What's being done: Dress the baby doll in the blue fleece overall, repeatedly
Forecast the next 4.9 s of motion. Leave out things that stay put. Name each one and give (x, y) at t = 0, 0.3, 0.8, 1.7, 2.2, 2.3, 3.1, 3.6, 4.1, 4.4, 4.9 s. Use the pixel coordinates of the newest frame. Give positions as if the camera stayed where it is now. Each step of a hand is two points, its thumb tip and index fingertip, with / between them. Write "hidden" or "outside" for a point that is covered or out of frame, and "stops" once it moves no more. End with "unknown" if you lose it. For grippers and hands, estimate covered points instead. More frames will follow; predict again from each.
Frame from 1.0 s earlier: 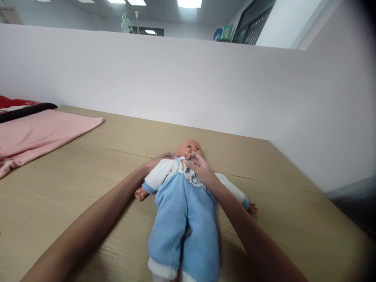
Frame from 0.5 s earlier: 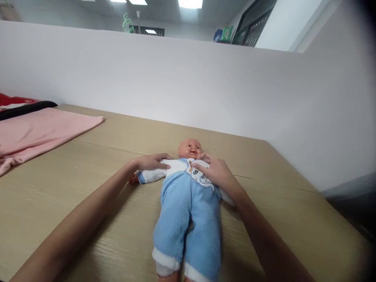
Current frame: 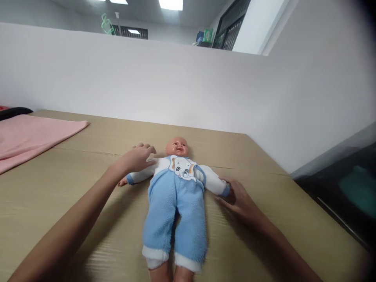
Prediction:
left hand: (159, 162)/(157, 157) (202, 175)/(202, 169) (204, 178)/(205, 176) (198, 167)/(195, 167) (194, 162)/(191, 161) (193, 162)/(191, 160) (187, 162)/(189, 158) (179, 157)/(178, 158) (167, 156)/(165, 159) (159, 160)/(157, 164) (152, 171)/(148, 178)
right hand: (217, 195)/(218, 179) (226, 185)/(231, 175) (197, 176)/(203, 164) (205, 169)/(208, 174) unknown

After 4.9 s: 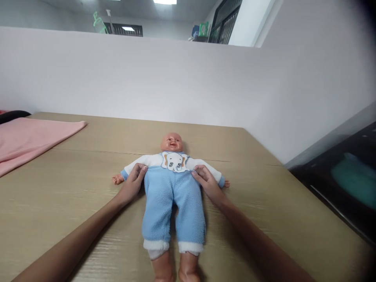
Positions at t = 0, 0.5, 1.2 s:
left hand: (149, 166)/(146, 173) (145, 167)/(150, 163) (194, 164)/(194, 157)
right hand: (192, 172)/(194, 171) (205, 181)/(198, 170) (207, 173)/(210, 157)

